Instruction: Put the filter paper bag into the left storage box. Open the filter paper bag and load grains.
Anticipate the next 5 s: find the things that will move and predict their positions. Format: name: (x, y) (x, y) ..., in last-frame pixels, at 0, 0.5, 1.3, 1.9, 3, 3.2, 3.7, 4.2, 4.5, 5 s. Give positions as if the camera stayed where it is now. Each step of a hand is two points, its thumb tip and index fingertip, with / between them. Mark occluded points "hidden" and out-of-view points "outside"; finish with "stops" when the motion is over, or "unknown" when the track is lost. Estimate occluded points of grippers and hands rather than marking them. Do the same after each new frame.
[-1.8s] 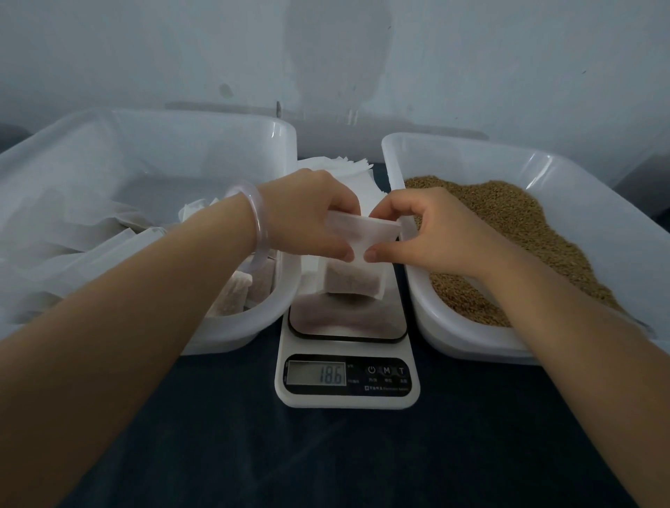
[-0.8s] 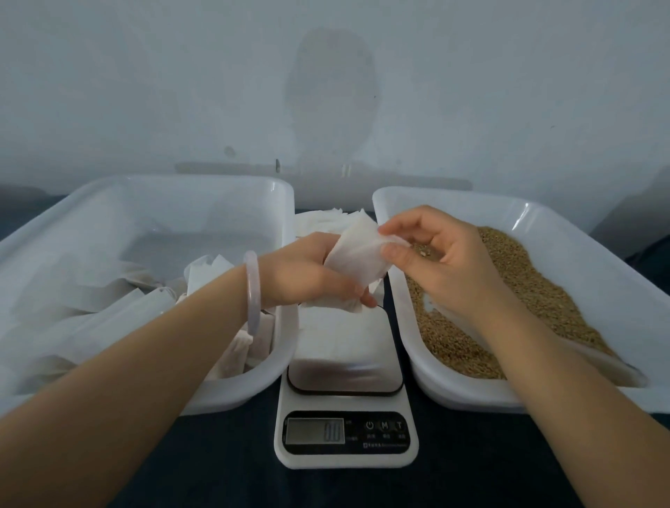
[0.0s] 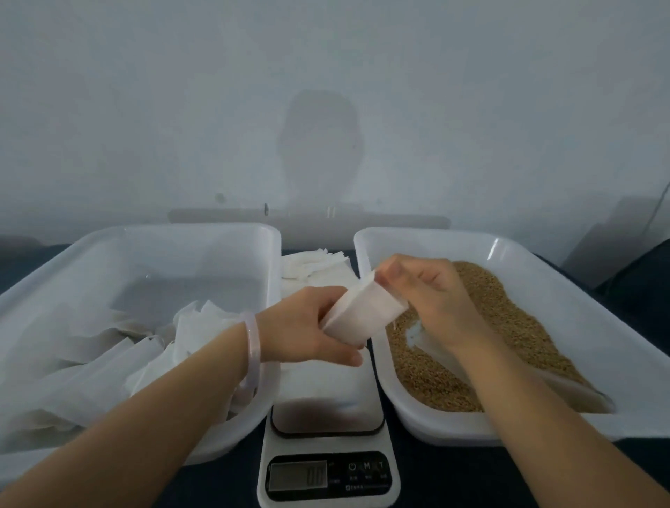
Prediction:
white filter paper bag: (362, 312) (365, 302) (314, 265) (320, 270) (430, 296) (435, 300) (436, 303) (433, 300) (431, 300) (428, 292)
clear plastic scoop: (440, 351) (440, 351) (446, 326) (454, 361) (502, 300) (532, 280) (531, 277) (519, 261) (511, 250) (518, 262)
left hand: (361, 358)/(362, 328) (374, 344)/(362, 328) (354, 294)/(347, 286) (344, 314)/(344, 282) (429, 319)/(433, 302) (427, 320)/(430, 301) (428, 320)/(430, 294) (426, 322)/(427, 290) (426, 322)/(426, 290) (426, 316)/(421, 284)
right hand: (371, 257)/(377, 297) (392, 260)/(368, 277) (489, 351)/(492, 334) (494, 370)/(483, 352) (552, 314)/(536, 289) (602, 288)/(575, 267) (601, 246)/(564, 235) (588, 231)/(555, 213) (585, 225)/(562, 204) (588, 262)/(569, 236)

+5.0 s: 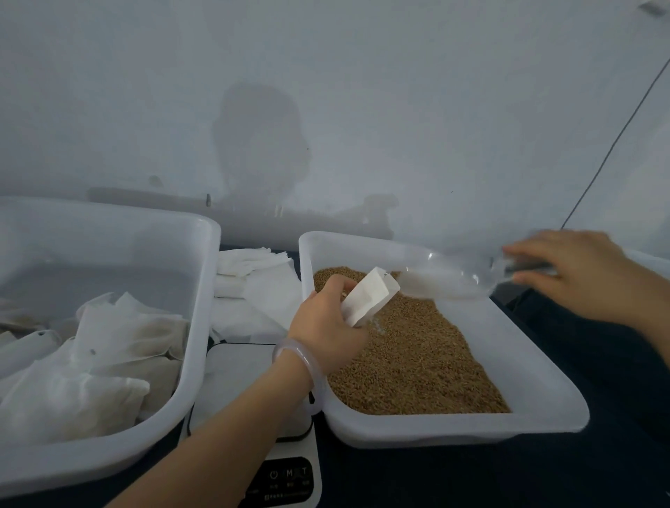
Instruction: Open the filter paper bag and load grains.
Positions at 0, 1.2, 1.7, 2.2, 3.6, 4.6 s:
white filter paper bag: (366, 299) (367, 301) (366, 301) (364, 295) (272, 277) (257, 336)
clear plastic scoop: (448, 275) (453, 271) (446, 258) (447, 285) (349, 379) (349, 379)
left hand: (362, 321)/(360, 289) (362, 323)/(361, 291) (360, 325)/(360, 291) (363, 320)/(361, 293) (286, 311)/(271, 310) (275, 320)/(250, 341)
right hand: (503, 280)/(490, 256) (519, 269)/(489, 246) (508, 246)/(488, 229) (494, 305)/(479, 291) (271, 291)/(277, 285) (266, 314)/(263, 325)

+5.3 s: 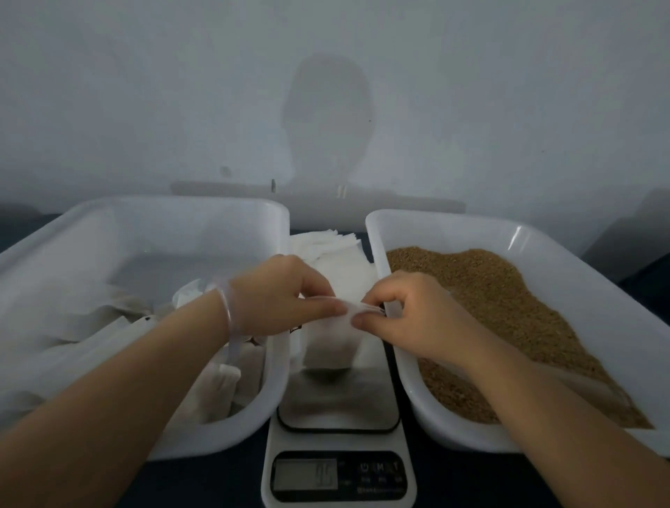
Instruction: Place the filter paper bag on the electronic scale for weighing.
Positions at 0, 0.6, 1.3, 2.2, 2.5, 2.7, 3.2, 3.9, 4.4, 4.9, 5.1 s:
white filter paper bag: (333, 335) (337, 341) (333, 346) (335, 345) (356, 288) (370, 284) (503, 302) (500, 307) (505, 270) (365, 280) (356, 289)
left hand: (346, 300)/(335, 310) (348, 320)/(339, 323) (344, 337)/(340, 320) (342, 325)/(336, 323) (353, 270)/(338, 274) (360, 269)/(350, 255) (355, 289)/(355, 278) (353, 293)/(354, 286) (356, 296)/(355, 286) (355, 267)/(335, 277) (352, 273)/(328, 289)
right hand: (346, 318)/(360, 328) (344, 320)/(360, 332) (344, 338)/(346, 319) (346, 336)/(355, 322) (342, 322)/(339, 285) (355, 307)/(346, 288) (497, 327)/(506, 321) (496, 326)/(504, 320) (483, 286)/(473, 267) (348, 305)/(331, 270) (362, 290)/(352, 287)

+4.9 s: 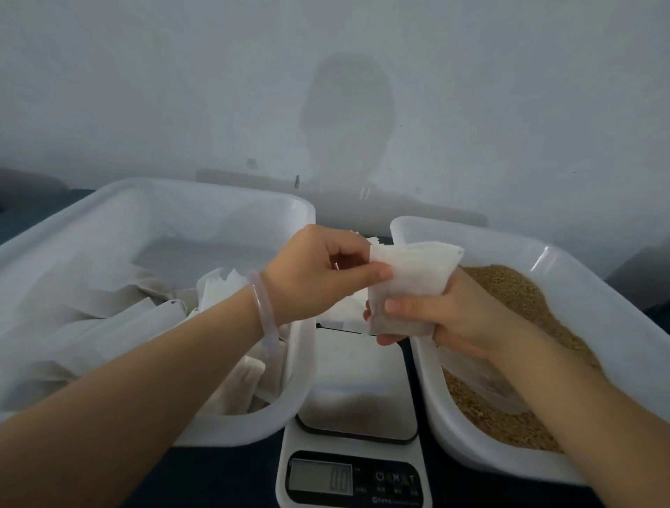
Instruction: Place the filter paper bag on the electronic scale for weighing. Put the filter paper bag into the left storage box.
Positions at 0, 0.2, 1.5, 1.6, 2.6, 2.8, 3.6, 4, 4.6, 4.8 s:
white filter paper bag: (408, 286) (396, 294) (372, 345) (371, 345) (371, 327) (325, 225) (260, 257) (233, 272) stops
left hand: (392, 272)/(369, 280) (386, 277)/(359, 291) (375, 345)/(372, 327) (373, 340)/(370, 324) (371, 302)/(358, 297) (298, 209)/(288, 213) (231, 244)/(229, 226) (327, 268)/(329, 246) (331, 271)/(337, 248) (333, 270)/(337, 246)
right hand: (383, 309)/(367, 273) (399, 296)/(385, 292) (373, 346)/(358, 316) (373, 347)/(360, 317) (379, 297)/(379, 300) (385, 287)/(382, 281) (389, 293)/(381, 285) (382, 297)/(372, 286) (361, 294)/(355, 292) (358, 292)/(351, 289)

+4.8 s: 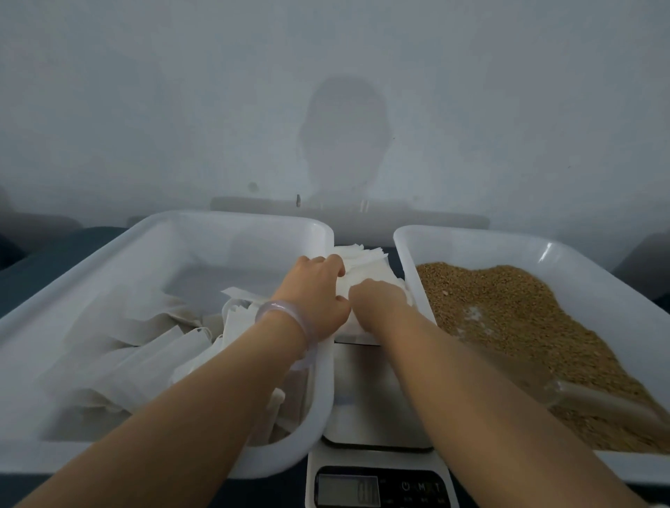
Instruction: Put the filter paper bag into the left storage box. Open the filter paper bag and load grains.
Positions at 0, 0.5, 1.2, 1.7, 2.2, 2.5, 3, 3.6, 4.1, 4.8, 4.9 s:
white filter paper bag: hidden hidden hidden (386, 276) (366, 305) (367, 322) (373, 313) (384, 308) (384, 278) (387, 303) (382, 302)
left hand: (339, 286)/(341, 262) (342, 284)/(340, 265) (339, 285)/(340, 267) (399, 314)/(394, 226) (389, 278)/(374, 291) (392, 303)/(369, 300) (400, 335)/(353, 316) (387, 304)/(366, 303) (396, 326)/(380, 249) (397, 319)/(380, 295) (396, 323)/(380, 294)
right hand: (365, 305)/(359, 301) (352, 312)/(345, 306) (355, 305)/(348, 299) (394, 252)/(385, 246) (429, 251)/(413, 238) (378, 299)/(380, 295) (397, 312)/(392, 321) (382, 311)/(375, 303) (407, 297)/(396, 272) (405, 309)/(391, 285) (446, 289)/(431, 275)

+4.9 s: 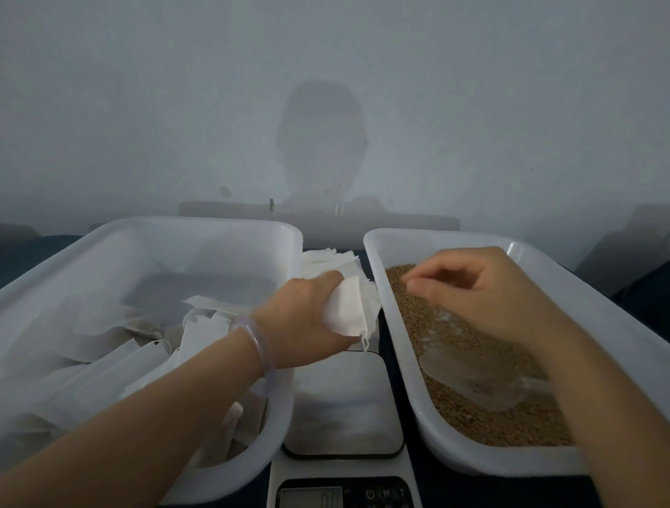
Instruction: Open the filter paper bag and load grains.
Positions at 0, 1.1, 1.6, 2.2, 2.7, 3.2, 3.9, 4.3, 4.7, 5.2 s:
clear plastic scoop: (476, 377) (483, 318) (433, 324) (462, 362) (464, 350) (472, 329) (460, 309) (452, 300) stops
white filter paper bag: (348, 307) (351, 310) (351, 310) (352, 310) (352, 308) (355, 307) (360, 308) (362, 312) (363, 311) (359, 304)
left hand: (362, 328)/(345, 299) (376, 338)/(349, 310) (375, 335)/(353, 301) (377, 336)/(353, 306) (374, 332)/(356, 303) (383, 335)/(357, 311) (393, 335)/(359, 313) (395, 342)/(365, 315) (400, 345)/(367, 311) (402, 325)/(381, 314)
right hand: (405, 292)/(392, 279) (503, 337)/(513, 330) (465, 348)/(454, 324) (502, 369)/(479, 355) (509, 358)/(487, 337) (519, 345)/(499, 322) (527, 314)/(491, 278) (531, 302)/(486, 264) (528, 292)/(489, 260) (533, 302)/(489, 269)

